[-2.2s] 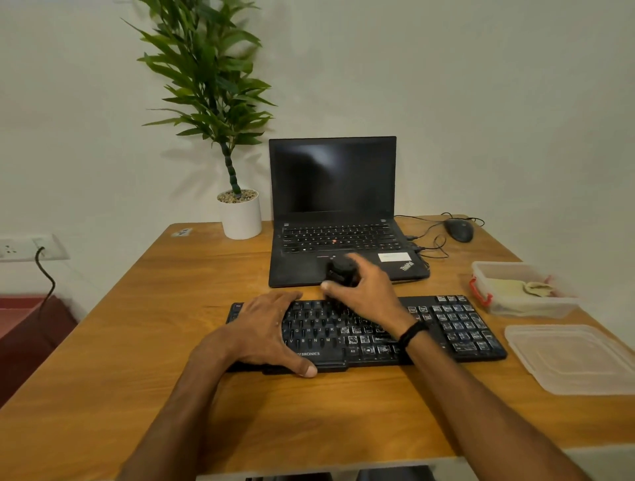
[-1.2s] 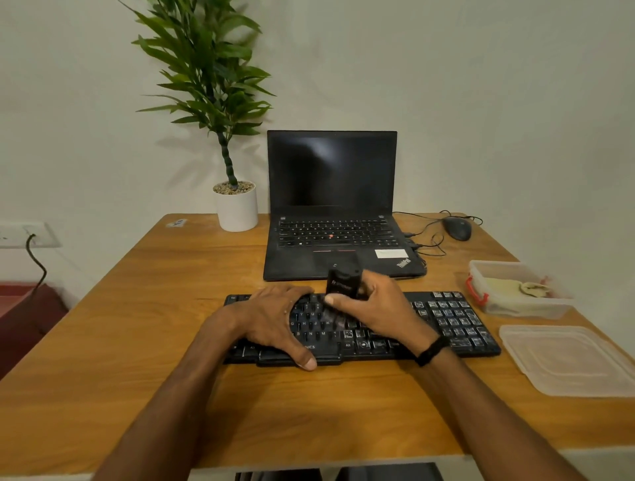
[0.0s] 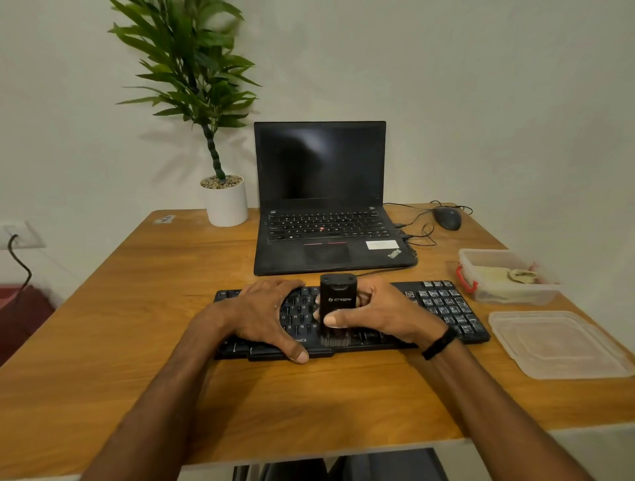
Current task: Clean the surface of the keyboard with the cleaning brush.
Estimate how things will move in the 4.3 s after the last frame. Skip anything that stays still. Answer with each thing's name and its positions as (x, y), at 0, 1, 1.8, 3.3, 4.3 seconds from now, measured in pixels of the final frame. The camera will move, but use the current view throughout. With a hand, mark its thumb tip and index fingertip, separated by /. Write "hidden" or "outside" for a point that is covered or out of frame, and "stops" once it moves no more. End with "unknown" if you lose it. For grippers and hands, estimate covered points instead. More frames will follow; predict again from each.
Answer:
black cleaning brush: (338, 303) (347, 282) (338, 287) (337, 278) (325, 268)
right hand: (329, 315)/(324, 293) (335, 290)/(339, 271) (328, 299)/(330, 287) (329, 283)/(328, 258) (312, 273)/(318, 252)

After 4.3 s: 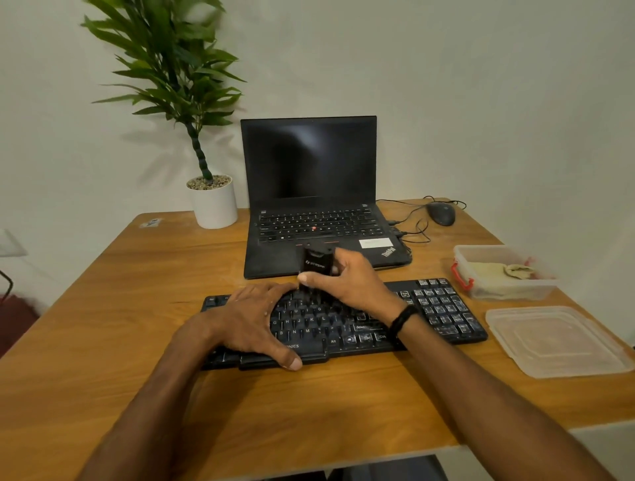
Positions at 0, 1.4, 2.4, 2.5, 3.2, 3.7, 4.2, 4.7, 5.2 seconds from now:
black cleaning brush: (316, 272) (340, 272) (358, 253) (345, 264) (369, 257) (337, 284) (341, 295) (351, 296) (352, 297)
left hand: (297, 364)/(296, 283) (323, 367)/(321, 283) stops
right hand: (303, 277)/(308, 255) (329, 274)/(336, 257) (345, 254)/(353, 246) (328, 267)/(337, 253) (350, 256)/(363, 241) (326, 294)/(325, 277) (328, 307)/(326, 290) (340, 307)/(339, 288) (340, 311)/(340, 291)

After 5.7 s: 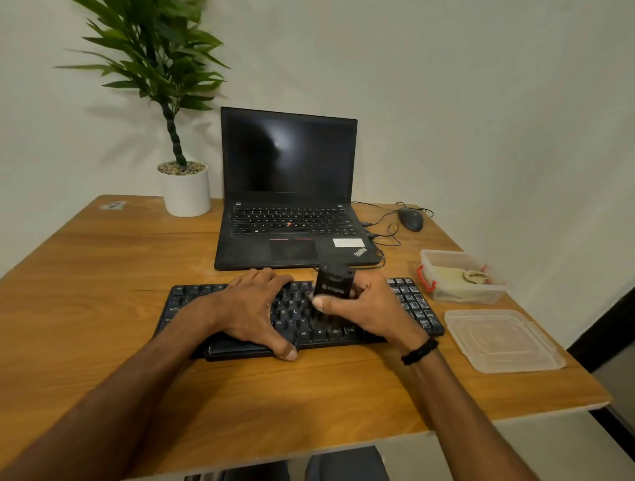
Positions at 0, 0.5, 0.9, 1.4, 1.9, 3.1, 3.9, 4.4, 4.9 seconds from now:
black cleaning brush: (331, 292) (341, 296) (348, 286) (351, 285) (342, 296) (345, 277) (329, 285) (319, 283) (362, 249)
left hand: (293, 357)/(293, 276) (297, 363)/(294, 277) (296, 358)/(293, 278) (295, 362)/(292, 277) (294, 360)/(291, 276) (311, 359)/(317, 277) (312, 358)/(317, 281) (314, 353)/(315, 282) (312, 354)/(310, 276)
right hand: (318, 304)/(320, 286) (328, 309)/(328, 290) (334, 295)/(339, 284) (336, 297)/(341, 283) (329, 304)/(335, 297) (334, 285)/(336, 273) (320, 294)/(317, 278) (311, 286)/(312, 274) (346, 251)/(355, 241)

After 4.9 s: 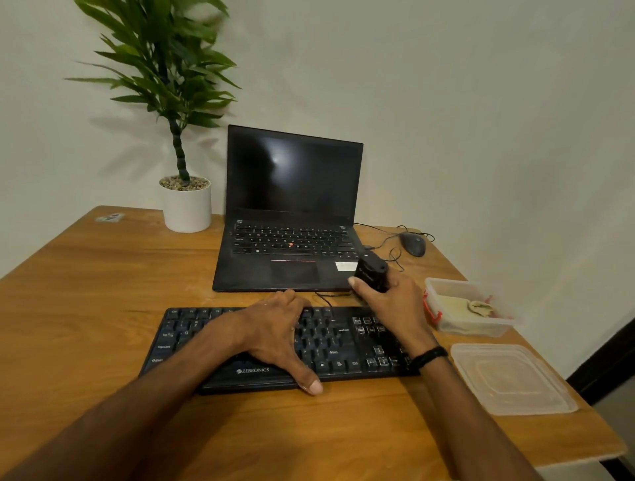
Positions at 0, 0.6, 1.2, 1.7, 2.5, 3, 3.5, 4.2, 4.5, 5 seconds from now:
black cleaning brush: (369, 276) (343, 300) (383, 281) (366, 292) (380, 288) (378, 291) (380, 297) (361, 303) (357, 309) (357, 303)
right hand: (352, 277)/(362, 267) (332, 306)/(333, 294) (369, 279)/(375, 270) (352, 299)/(357, 278) (366, 294)/(371, 277) (361, 293)/(367, 281) (366, 293)/(371, 282) (349, 306)/(349, 291) (344, 312)/(345, 300) (345, 305)/(348, 295)

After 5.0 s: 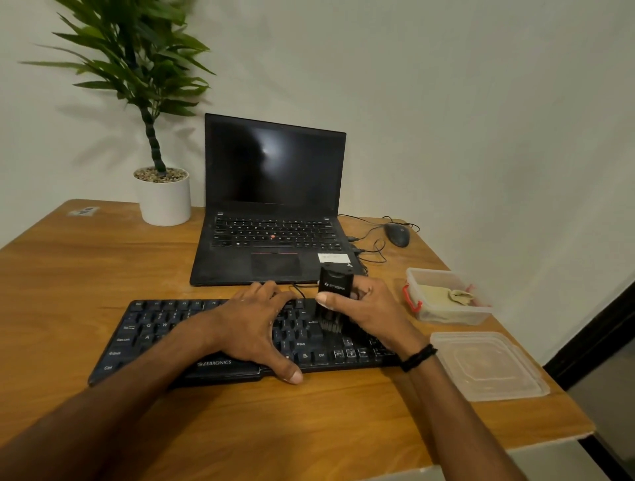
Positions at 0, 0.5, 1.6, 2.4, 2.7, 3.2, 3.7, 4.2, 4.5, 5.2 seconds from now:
black cleaning brush: (333, 294) (366, 295) (380, 307) (375, 316) (354, 325) (362, 315) (345, 324) (398, 331) (392, 329) (331, 299)
right hand: (322, 296)/(325, 286) (348, 294)/(359, 282) (356, 310)/(367, 301) (352, 320)/(361, 313) (334, 330)/(343, 323) (345, 324)/(353, 309) (329, 337)/(334, 317) (371, 332)/(398, 310) (367, 326)/(389, 306) (314, 296)/(324, 295)

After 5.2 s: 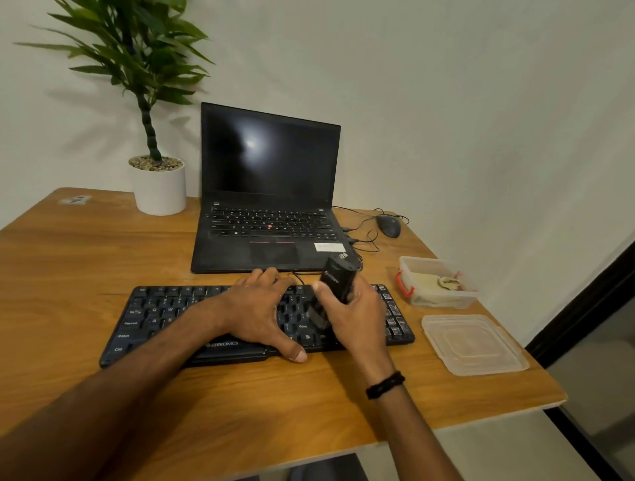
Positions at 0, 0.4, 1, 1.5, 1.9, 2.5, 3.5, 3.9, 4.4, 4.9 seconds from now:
black cleaning brush: (334, 284) (346, 288) (336, 288) (329, 291) (378, 273) (367, 265) (350, 260) (336, 263) (388, 273) (368, 266)
left hand: (301, 357)/(300, 278) (303, 358)/(302, 278) (303, 356)/(303, 279) (301, 358)/(301, 281) (309, 357)/(298, 276) (309, 357)/(299, 277) (312, 358)/(301, 278) (312, 358)/(302, 279) (306, 359)/(295, 277) (335, 356)/(323, 273)
right hand: (318, 281)/(328, 280) (326, 290)/(337, 278) (320, 295)/(323, 266) (315, 305)/(318, 275) (363, 265)/(384, 263) (349, 263)/(366, 257) (335, 259)/(351, 250) (320, 263)/(335, 253) (387, 259)/(392, 262) (352, 267)/(381, 243)

